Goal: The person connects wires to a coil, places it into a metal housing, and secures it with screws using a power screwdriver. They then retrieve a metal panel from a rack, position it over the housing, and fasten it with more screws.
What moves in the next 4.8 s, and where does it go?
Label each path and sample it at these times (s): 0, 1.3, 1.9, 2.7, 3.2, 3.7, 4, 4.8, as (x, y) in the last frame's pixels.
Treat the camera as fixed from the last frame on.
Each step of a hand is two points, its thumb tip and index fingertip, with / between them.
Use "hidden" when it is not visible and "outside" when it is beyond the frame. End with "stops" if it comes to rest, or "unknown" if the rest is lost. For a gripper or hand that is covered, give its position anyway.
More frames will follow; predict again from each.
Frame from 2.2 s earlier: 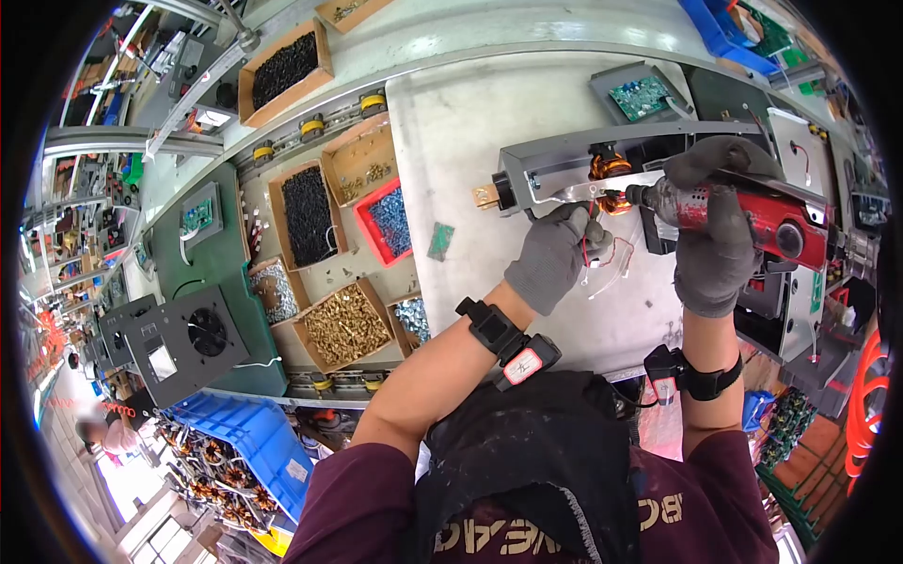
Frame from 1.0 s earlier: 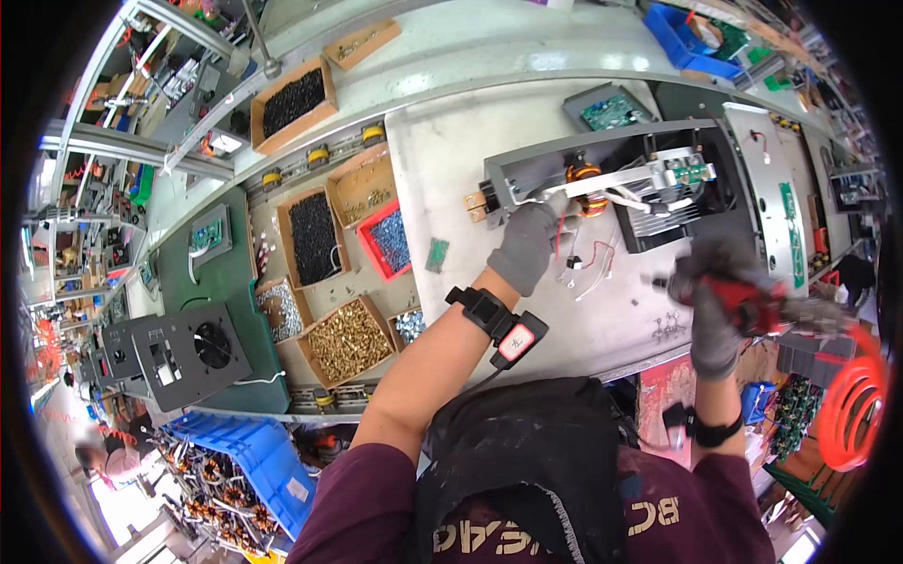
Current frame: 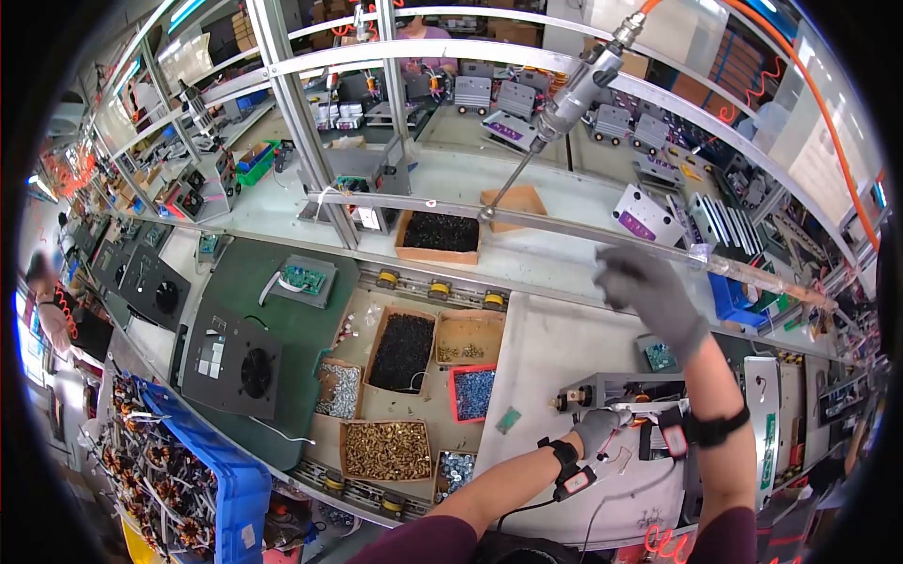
silver pneumatic driver with long socket: (576, 99) (708, 391) (705, 386) (675, 145) (609, 113) (609, 113) hidden hidden
left hand: (627, 407)/(633, 418) (599, 411)/(594, 365) (586, 406)/(589, 363) (584, 409)/(588, 366) (586, 410)/(583, 377) (523, 439)/(519, 408) (432, 505)/(426, 483) outside
right hand: (607, 282)/(600, 262) (737, 374)/(733, 366) (733, 365)/(726, 365) (666, 73)/(671, 68) (634, 134)/(652, 107) (725, 489)/(724, 481) (719, 498)/(721, 494) outside

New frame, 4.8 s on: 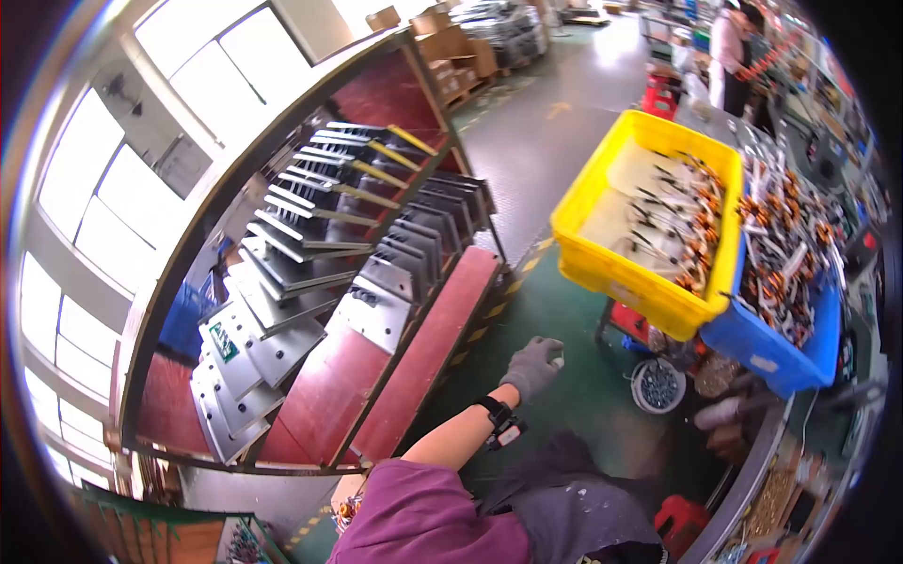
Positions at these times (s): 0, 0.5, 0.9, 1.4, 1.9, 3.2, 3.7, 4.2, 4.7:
silver metal panel with green circuit board: (395, 145) (395, 145) (391, 132) (384, 108) (434, 165) hidden hidden hidden hidden
left hand: (560, 363)/(561, 348) (447, 237)/(437, 230) unknown
right hand: outside/(687, 559) (662, 369)/(665, 355) unknown

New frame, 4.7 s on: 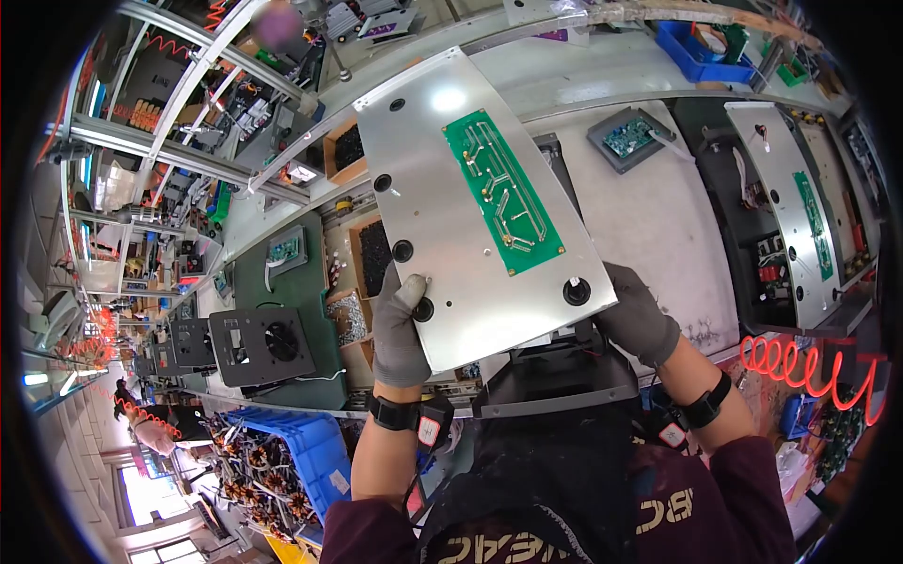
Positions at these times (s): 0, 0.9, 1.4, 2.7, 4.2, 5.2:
red pneumatic screwdriver: hidden hidden hidden hidden (641, 442) (477, 463)
silver metal panel with green circuit board: (477, 211) (527, 250) (528, 263) stops
left hand: (423, 285)/(430, 241) (492, 313)/(491, 280) (496, 315)/(484, 303) (473, 333)/(470, 333) (453, 419)/(471, 416) (393, 379)/(427, 387)
right hand: (583, 290)/(570, 277) (671, 324)/(673, 315) (587, 229)/(584, 235) (577, 257)/(582, 225) (638, 462)/(650, 428) (457, 473)/(476, 454)

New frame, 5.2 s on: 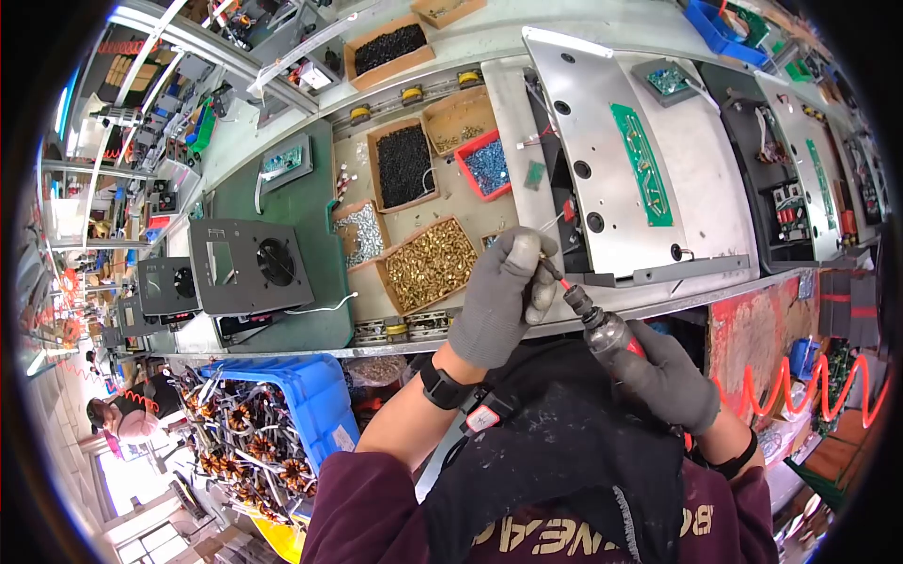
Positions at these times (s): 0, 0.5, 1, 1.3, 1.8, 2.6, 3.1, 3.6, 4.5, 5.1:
red pneumatic screwdriver: (624, 350) (768, 175) (681, 149) (677, 148) (680, 130) (696, 143) (818, 286) (623, 422) (601, 397) (597, 429)
silver metal panel with green circuit board: (610, 162) (610, 162) (606, 158) (607, 155) (609, 149) (618, 169) (621, 176) (621, 164) (630, 177) (643, 174)
left hand: (526, 233)/(553, 254) (586, 215)/(567, 242) (597, 240)/(573, 254) (594, 237)/(571, 250) (594, 238)/(568, 252) (595, 249)/(565, 261) (601, 248)/(566, 260) (577, 251)/(564, 254) (570, 269)/(569, 274) (605, 330)/(593, 347)
right hand: (613, 362)/(607, 345) (761, 178)/(743, 188) (674, 128)/(668, 149) (668, 129)/(663, 146) (682, 104)/(663, 123) (698, 119)/(673, 121) (824, 273)/(802, 252) (599, 447)/(616, 409) (570, 423)/(609, 385) (569, 449)/(602, 411)

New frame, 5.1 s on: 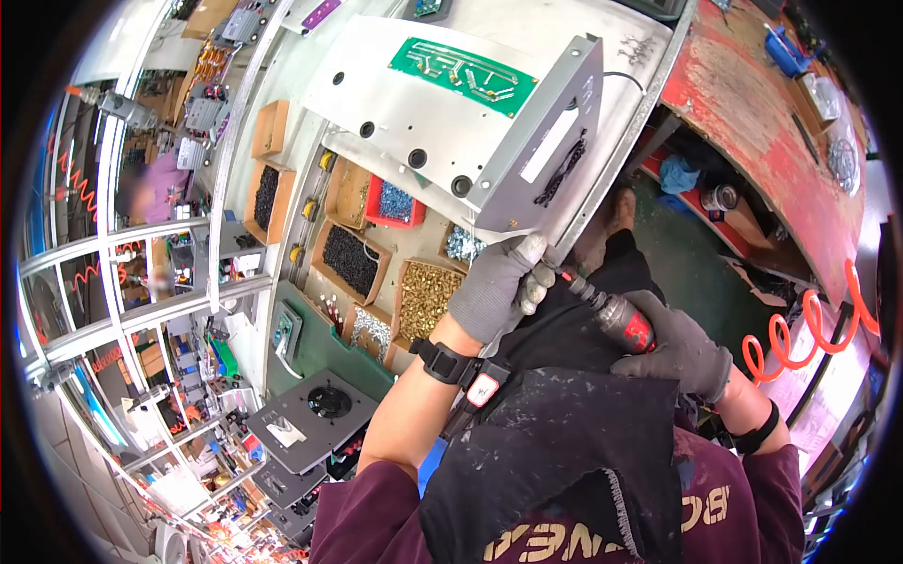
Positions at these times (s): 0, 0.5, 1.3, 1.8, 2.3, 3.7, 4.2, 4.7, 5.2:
red pneumatic screwdriver: (632, 327) (665, 314) (691, 179) (689, 157) (735, 109) outside (220, 30) (224, 34) (284, 70)
silver metal panel with green circuit board: (423, 102) (423, 102) (436, 86) (442, 106) (432, 107) stops
left hand: (536, 236)/(550, 258) (586, 223)/(601, 244) (516, 45)/(506, 27) (523, 62)/(505, 56) (319, 135)/(307, 135) (332, 182)/(352, 172) (316, 119)/(368, 109) (347, 133)/(387, 142) (421, 158)/(443, 179)
right hand: (616, 373)/(627, 304) (648, 356)/(658, 291) (679, 212)/(684, 161) (677, 189)/(681, 132) (724, 133)/(719, 117) outside (216, 28)/(207, 28) (222, 42)/(218, 28) (286, 99)/(275, 89)

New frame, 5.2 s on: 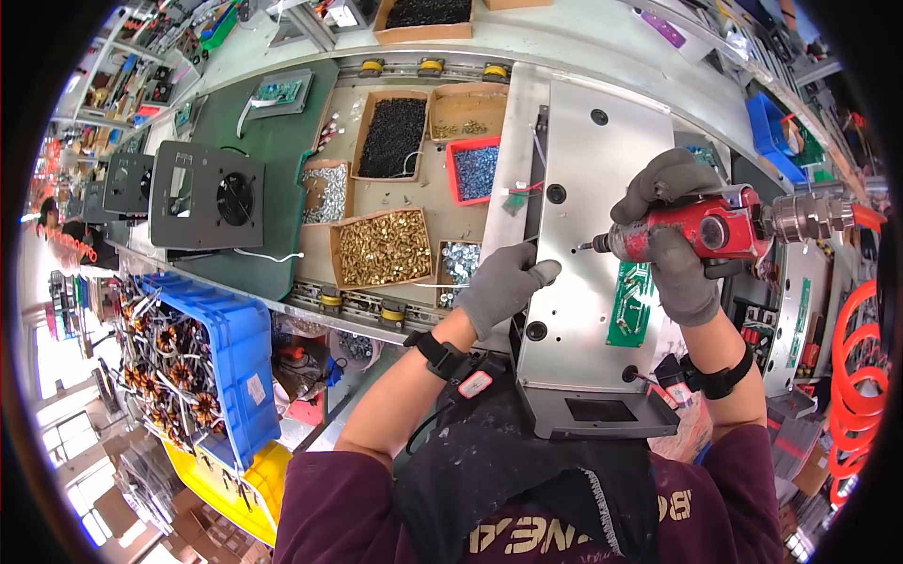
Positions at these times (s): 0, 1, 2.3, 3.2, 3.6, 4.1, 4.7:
red pneumatic screwdriver: (691, 234) (702, 275) (733, 294) (798, 282) (769, 260) (718, 225) (755, 279)
left hand: (557, 264)/(537, 278) (544, 233)/(557, 257) (565, 294)/(566, 281) (573, 242)/(577, 271) (534, 309)/(526, 300) (573, 350)/(550, 346) (555, 344)/(556, 322)
right hand: (655, 234)/(665, 189) (671, 287)/(692, 217) (675, 379)/(693, 293) (772, 365)/(787, 254) (745, 317)/(758, 242) (689, 274)/(716, 188) (705, 312)/(717, 265)

